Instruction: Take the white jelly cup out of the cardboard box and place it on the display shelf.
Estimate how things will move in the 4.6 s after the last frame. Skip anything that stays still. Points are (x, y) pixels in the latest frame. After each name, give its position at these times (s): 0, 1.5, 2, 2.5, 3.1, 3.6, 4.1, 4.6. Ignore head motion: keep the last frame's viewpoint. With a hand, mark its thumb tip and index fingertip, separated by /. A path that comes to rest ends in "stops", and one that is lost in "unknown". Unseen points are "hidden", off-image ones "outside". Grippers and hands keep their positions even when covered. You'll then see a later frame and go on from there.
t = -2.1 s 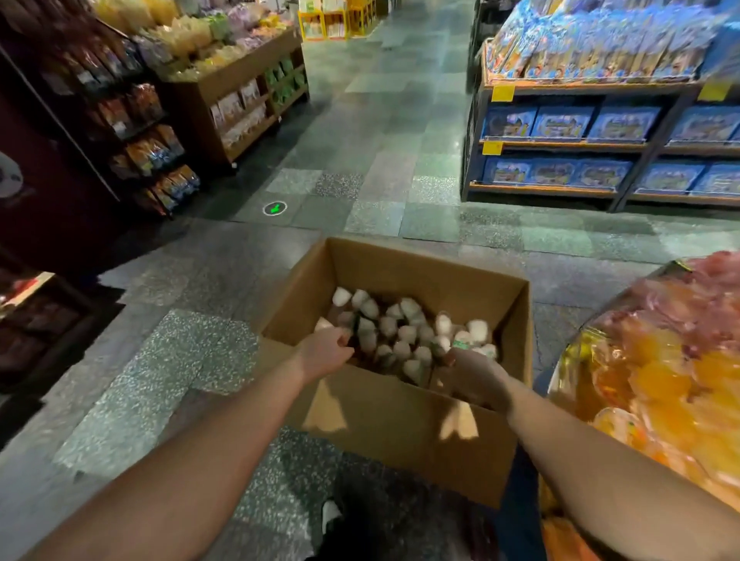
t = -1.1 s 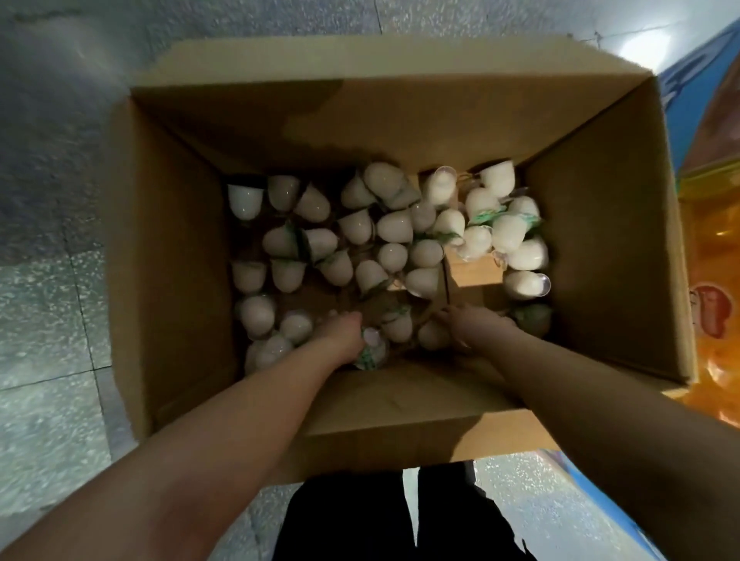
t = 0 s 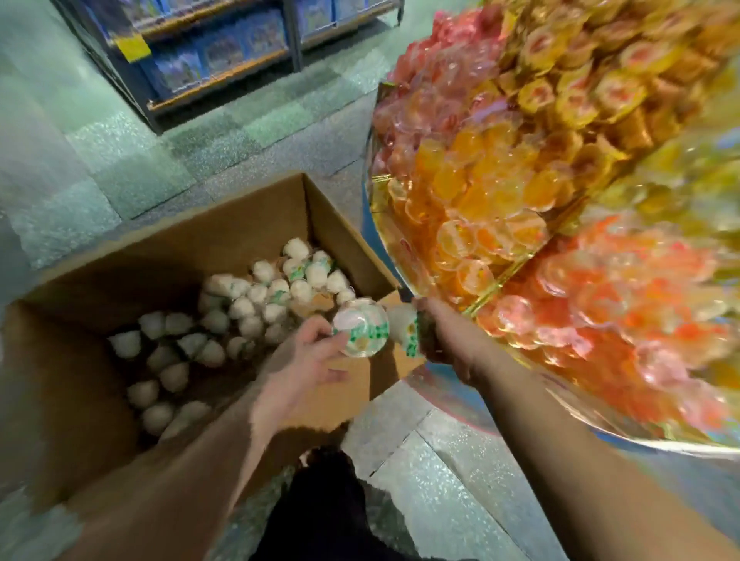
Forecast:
white jelly cup with green-checked lid: (361, 327) outside outside outside outside outside outside outside
white jelly cup with green-checked lid: (404, 329) outside outside outside outside outside outside outside
left hand: (348, 338)/(337, 344) outside outside outside outside outside outside outside
right hand: (410, 301)/(409, 321) outside outside outside outside outside outside outside

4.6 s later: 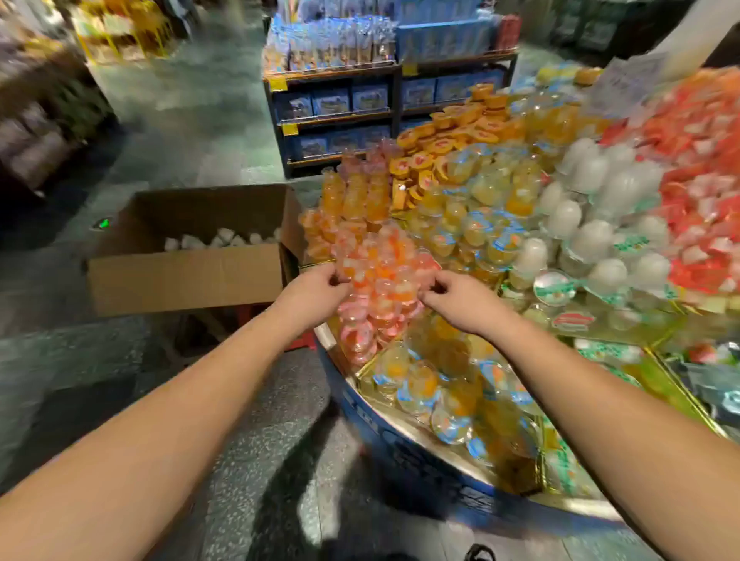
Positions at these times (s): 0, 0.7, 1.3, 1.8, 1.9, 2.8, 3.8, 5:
white jelly cup with green-checked lid: hidden hidden (215, 266) (215, 266) (215, 266) (214, 263) (247, 223) (600, 408)
white jelly cup with green-checked lid: hidden hidden hidden (242, 270) (242, 270) (241, 265) (271, 241) (653, 486)
left hand: (354, 282)/(347, 285) (155, 261)/(153, 265) (176, 234)/(175, 241) (191, 245)/(192, 250) (194, 254)/(195, 260) (209, 265)/(211, 270) (235, 223)/(252, 227) (582, 404)/(577, 397)
right hand: (422, 294)/(422, 298) (218, 263)/(226, 271) (225, 241)/(227, 246) (243, 243)/(249, 248) (248, 251)/(254, 256) (243, 265)/(248, 270) (257, 234)/(283, 257) (641, 479)/(648, 470)

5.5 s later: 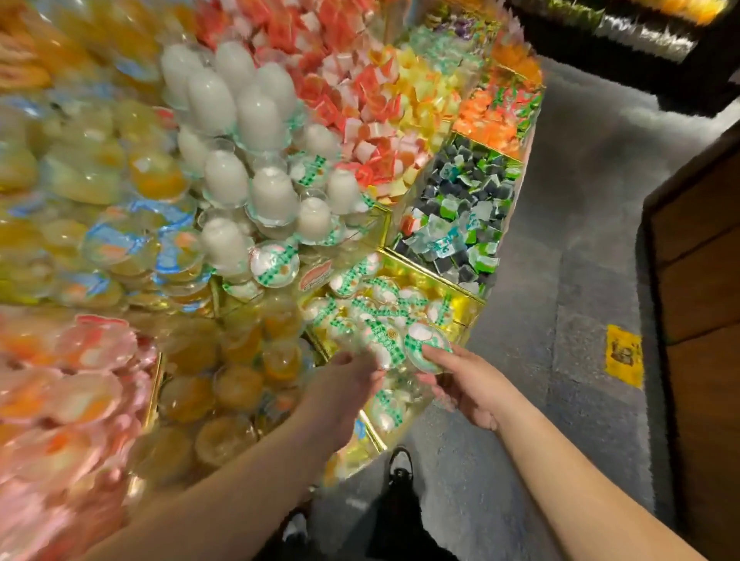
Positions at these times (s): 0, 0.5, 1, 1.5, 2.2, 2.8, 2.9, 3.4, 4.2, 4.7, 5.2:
white jelly cup with green-checked lid: (379, 346) (345, 311) (322, 309) (324, 299) (319, 301) hidden hidden hidden hidden hidden hidden
white jelly cup with green-checked lid: (427, 346) (424, 288) (397, 277) (387, 278) (389, 278) hidden hidden hidden hidden hidden hidden
left hand: (376, 361)/(375, 359) (372, 326)/(367, 337) (343, 327)/(321, 321) (328, 304)/(338, 309) (336, 309)/(336, 319) (206, 422)/(206, 425) (34, 557)/(38, 537) unknown
right hand: (418, 350)/(420, 343) (420, 293)/(418, 296) (391, 279)/(396, 287) (384, 276)/(393, 282) (391, 272)/(405, 278) (300, 365)/(305, 371) (190, 453)/(200, 438) outside outside outside outside

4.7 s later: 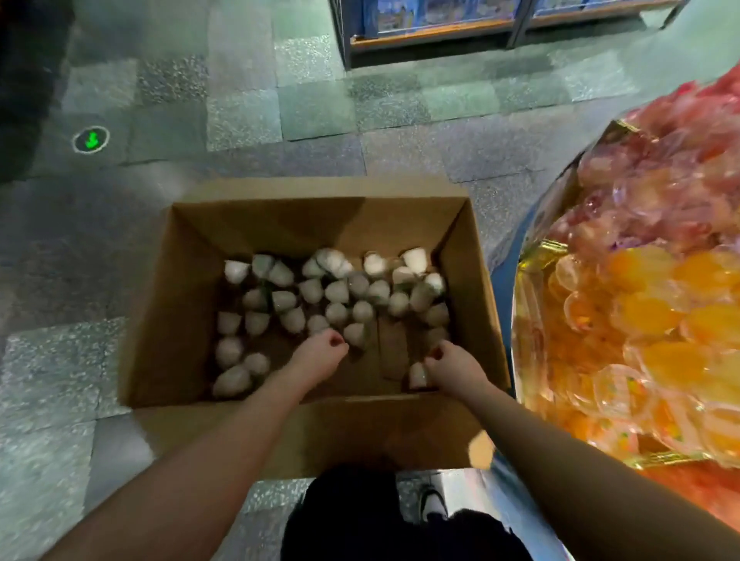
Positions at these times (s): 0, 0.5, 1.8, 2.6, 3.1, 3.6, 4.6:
white jelly cup with green-checked lid: (355, 334) (357, 333) (429, 348) hidden hidden hidden outside
white jelly cup with green-checked lid: (419, 375) (415, 370) (472, 384) hidden hidden hidden outside
left hand: (346, 341)/(344, 340) (362, 344)/(349, 325) (417, 350)/(418, 329) unknown
right hand: (428, 359)/(429, 360) (412, 364)/(434, 357) (488, 367)/(466, 363) unknown

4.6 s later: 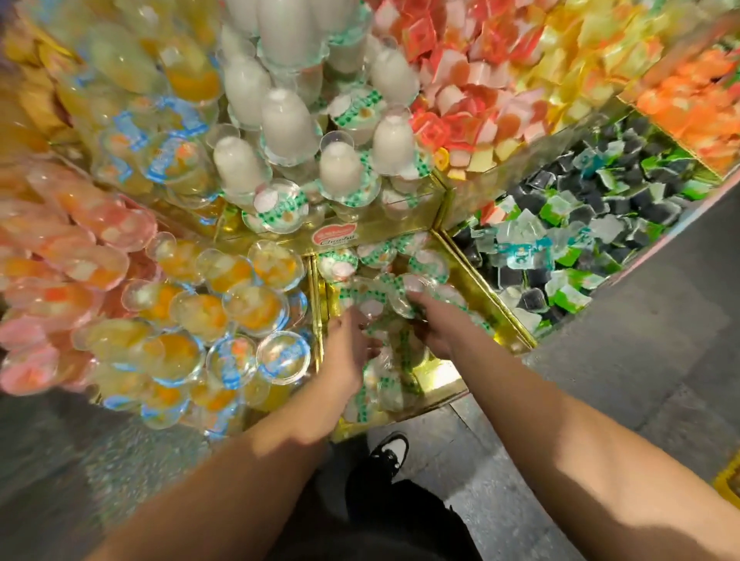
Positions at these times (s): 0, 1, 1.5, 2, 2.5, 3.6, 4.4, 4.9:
white jelly cup with green-checked lid: (410, 295) (391, 281) stops
left hand: (357, 309)/(362, 319) (346, 295)/(359, 304) (362, 317)/(369, 323) outside outside outside outside outside/(20, 237)
right hand: (402, 295)/(401, 307) (390, 272)/(404, 297) (399, 307)/(410, 316) outside/(39, 426) outside outside unknown

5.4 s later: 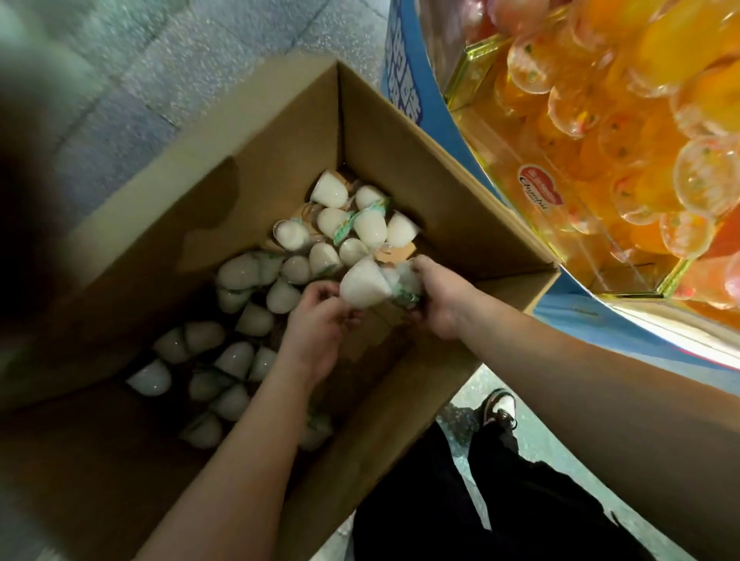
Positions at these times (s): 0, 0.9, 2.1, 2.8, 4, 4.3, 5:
white jelly cup with green-checked lid: (365, 283) outside outside outside outside outside outside
white jelly cup with green-checked lid: (405, 283) outside outside outside outside outside outside
left hand: (347, 310)/(345, 297) outside outside outside outside outside outside
right hand: (408, 261)/(394, 277) outside outside outside outside outside outside

